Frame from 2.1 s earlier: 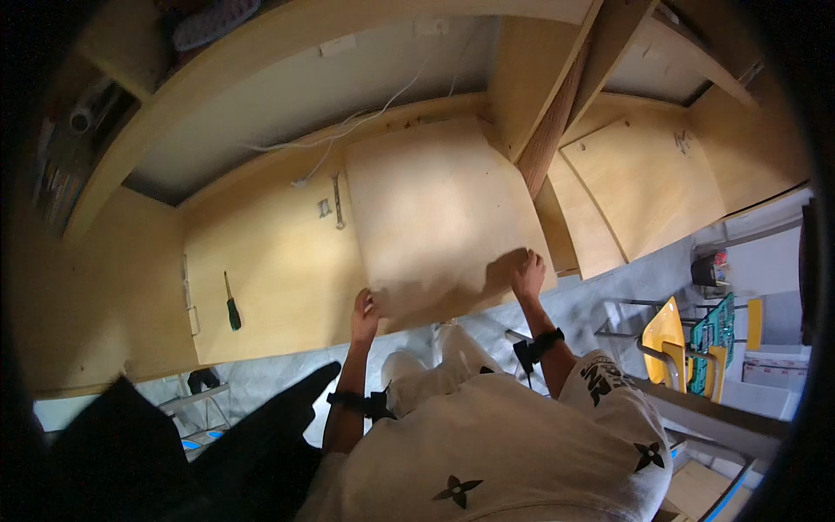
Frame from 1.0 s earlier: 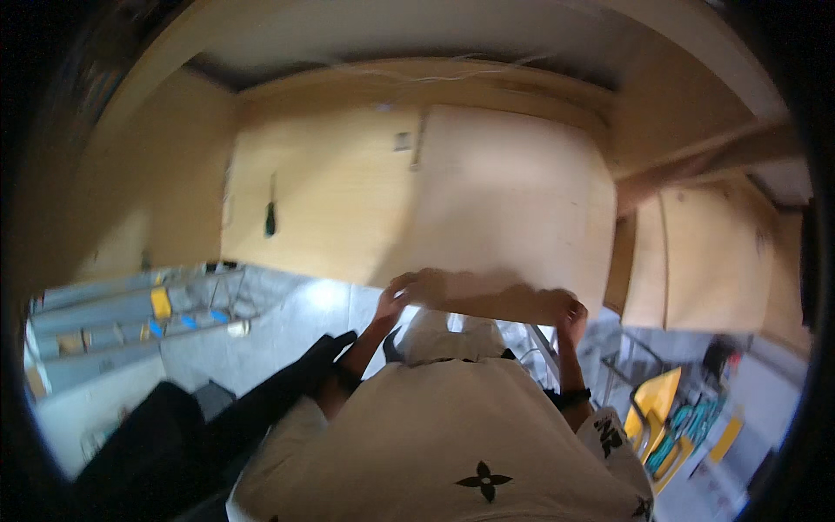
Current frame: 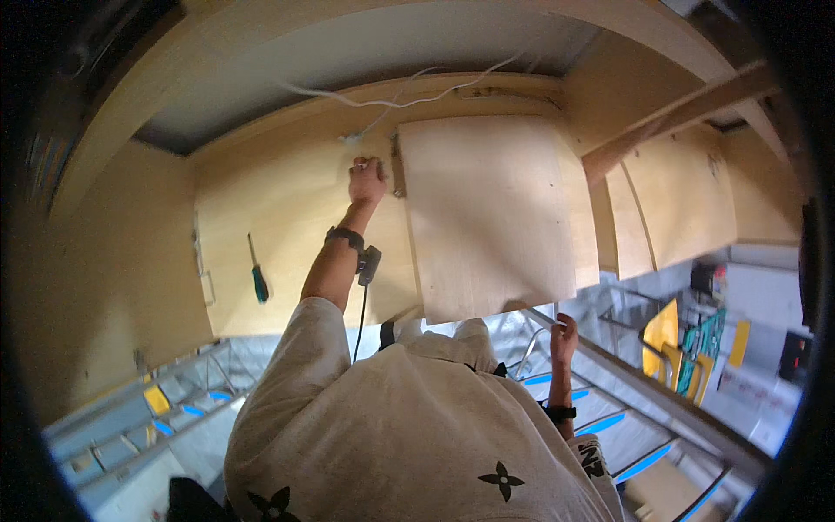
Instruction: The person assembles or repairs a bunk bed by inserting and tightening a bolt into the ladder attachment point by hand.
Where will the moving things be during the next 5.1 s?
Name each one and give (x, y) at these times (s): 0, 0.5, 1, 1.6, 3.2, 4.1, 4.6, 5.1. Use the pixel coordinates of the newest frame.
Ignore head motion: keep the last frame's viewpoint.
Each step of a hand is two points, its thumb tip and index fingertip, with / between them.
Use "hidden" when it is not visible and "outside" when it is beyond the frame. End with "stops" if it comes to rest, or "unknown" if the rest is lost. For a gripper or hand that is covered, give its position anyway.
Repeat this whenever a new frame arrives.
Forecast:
silver bolt: (357, 170) (355, 168) (496, 320) (553, 364) (584, 395) (556, 461) (582, 490) (688, 440)
silver bolt: hidden hidden hidden hidden hidden (542, 452) (548, 471) (536, 452)
left hand: (380, 172)/(380, 161) (365, 156)/(361, 155) (494, 312)/(495, 313) (551, 359)/(552, 356) (600, 373)/(588, 375) (566, 453)/(552, 455) (565, 465)/(553, 473) (548, 446)/(547, 449)
right hand: (558, 326)/(560, 314) (509, 326)/(511, 318) (496, 332)/(505, 319) (563, 361)/(547, 366) (590, 407)/(595, 408) (557, 470)/(557, 470) (579, 494)/(579, 490) (688, 436)/(685, 431)

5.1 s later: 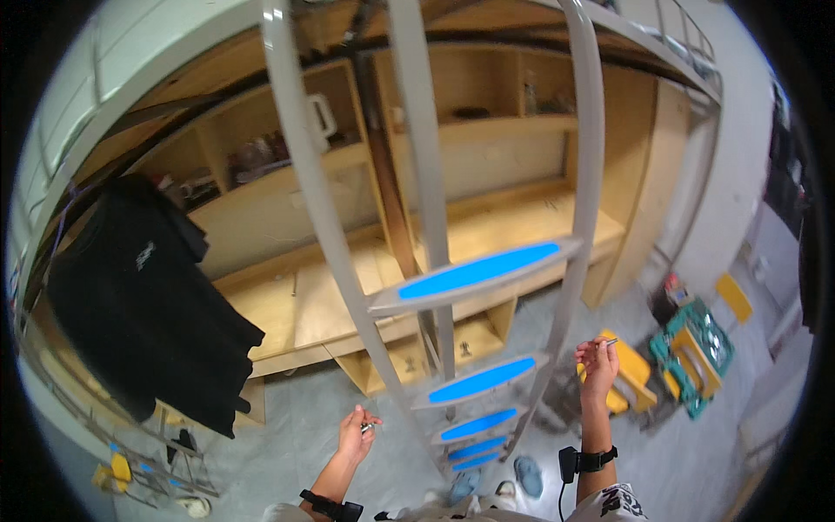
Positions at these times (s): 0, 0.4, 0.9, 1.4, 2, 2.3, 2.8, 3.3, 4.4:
gray metal ladder with blue steps: (478, 273) (478, 273) (466, 254) (467, 253) (455, 253) stops
left hand: (361, 403)/(370, 415) (385, 399)/(389, 400) (407, 381)/(388, 381) (398, 379)/(391, 384) (389, 379)/(379, 384) (390, 374)/(380, 379) (389, 377)/(381, 379) stops
right hand: (602, 339)/(592, 340) (554, 268)/(547, 274) (546, 280)/(538, 283) (542, 280)/(535, 282) (536, 278)/(530, 283) (535, 280)/(529, 282) (538, 279)/(531, 286) stops

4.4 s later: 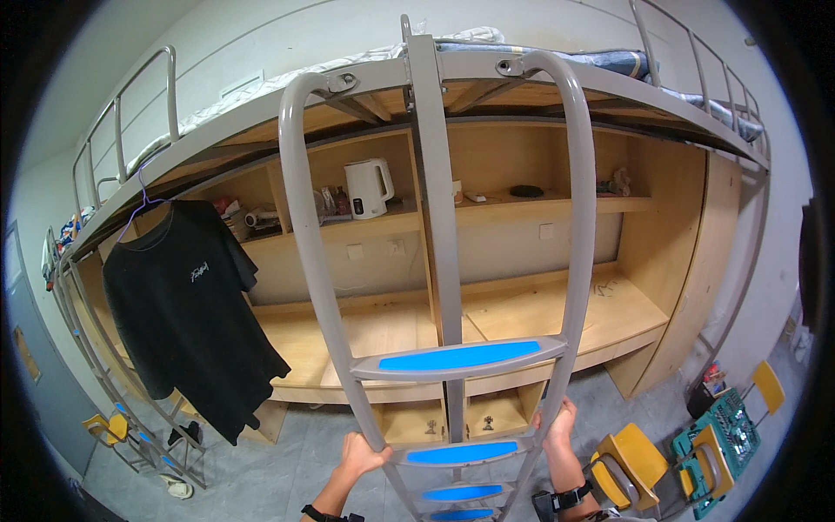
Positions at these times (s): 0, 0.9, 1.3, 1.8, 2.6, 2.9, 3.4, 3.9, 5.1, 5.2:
gray metal ladder with blue steps: (459, 358) (461, 354) (462, 357) (464, 361) (463, 360) (468, 354) (485, 352) (496, 358) (502, 363) (503, 362)
silver bolt: hidden hidden hidden hidden hidden (646, 307) (512, 63) (514, 63) (520, 63) (524, 62)
right hand: (562, 394)/(553, 399) (563, 389)/(553, 396) (561, 390)/(553, 398) (564, 393)/(553, 398) (565, 393)/(556, 396) (636, 310)/(631, 306) (521, 53)/(524, 50) (524, 54)/(525, 53) (529, 56)/(528, 49) (532, 54)/(530, 48)

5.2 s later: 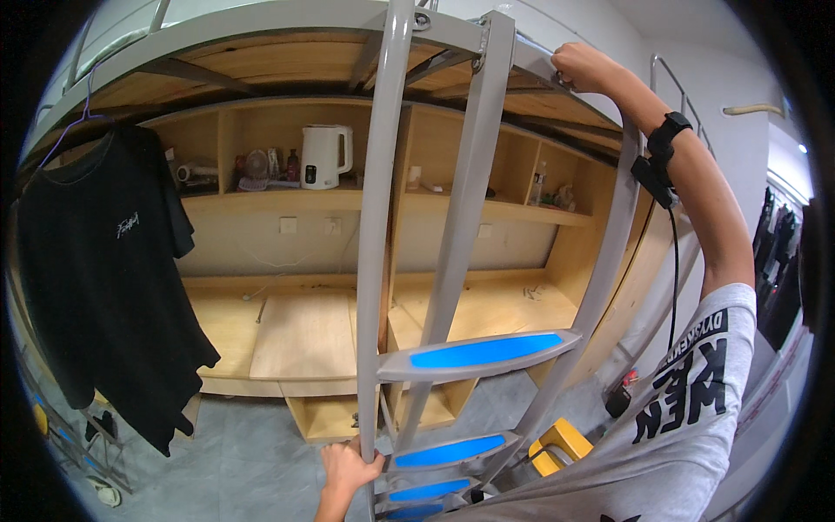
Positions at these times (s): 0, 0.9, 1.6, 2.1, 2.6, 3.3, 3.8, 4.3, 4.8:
gray metal ladder with blue steps: (484, 351) (483, 366) (485, 357) (485, 356) (487, 355) (492, 356) (484, 349) (486, 324) (486, 324)
left hand: (376, 452)/(365, 448) (374, 456)/(362, 454) (377, 453)/(365, 447) (379, 451)/(366, 441) (376, 452)/(365, 445) (380, 454)/(366, 444) (383, 448)/(364, 440) (292, 414)/(308, 408) (311, 428)/(315, 408)
right hand: (569, 73)/(570, 68) (574, 70)/(574, 68) (570, 78)/(574, 76) (569, 76)/(575, 70) (568, 80)/(574, 73) (565, 75)/(575, 70) (577, 75)/(573, 73) (500, 386)/(485, 375) (349, 443)/(344, 422)

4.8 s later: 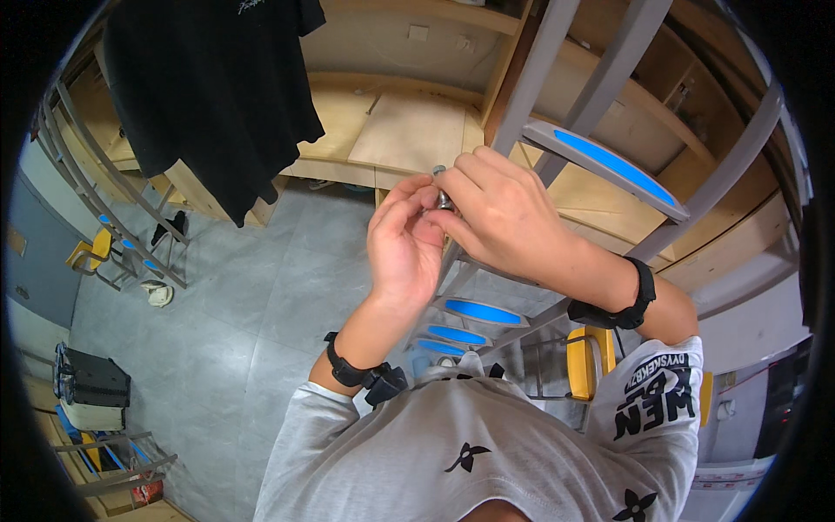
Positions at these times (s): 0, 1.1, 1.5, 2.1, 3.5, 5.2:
gray metal ladder with blue steps: (611, 167) (611, 167) (611, 167) (611, 167) (582, 192) (585, 199)
silver bolt: (442, 187) (482, 204) (490, 202) (705, 12) hidden hidden
left hand: (415, 195)/(426, 176) (467, 202)/(462, 221) (478, 196)/(469, 223) (424, 156)/(429, 181) (459, 194)/(449, 215) (462, 205)/(448, 221)
right hand: (451, 218)/(456, 193) (496, 204)/(498, 197) (506, 202)/(503, 199) unknown

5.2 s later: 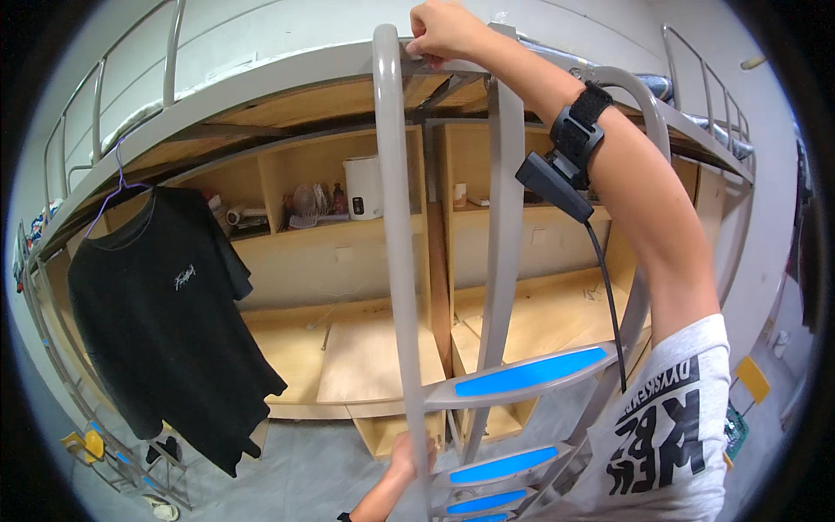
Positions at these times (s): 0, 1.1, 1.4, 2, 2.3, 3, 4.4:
gray metal ladder with blue steps: (528, 373) (534, 376) (534, 378) (535, 375) (533, 369) (439, 309) (523, 386)
left hand: (425, 426)/(418, 443) (427, 425)/(421, 446) (427, 428)/(421, 447) (428, 442)/(420, 457) (419, 449)/(427, 459) (405, 460)/(414, 461) (410, 481)/(413, 483)
right hand: (414, 46)/(425, 42) (426, 38)/(430, 44) (425, 36)/(428, 45) (427, 36)/(429, 48) (421, 43)/(421, 47) (702, 325)/(701, 303) (570, 431)/(569, 432)

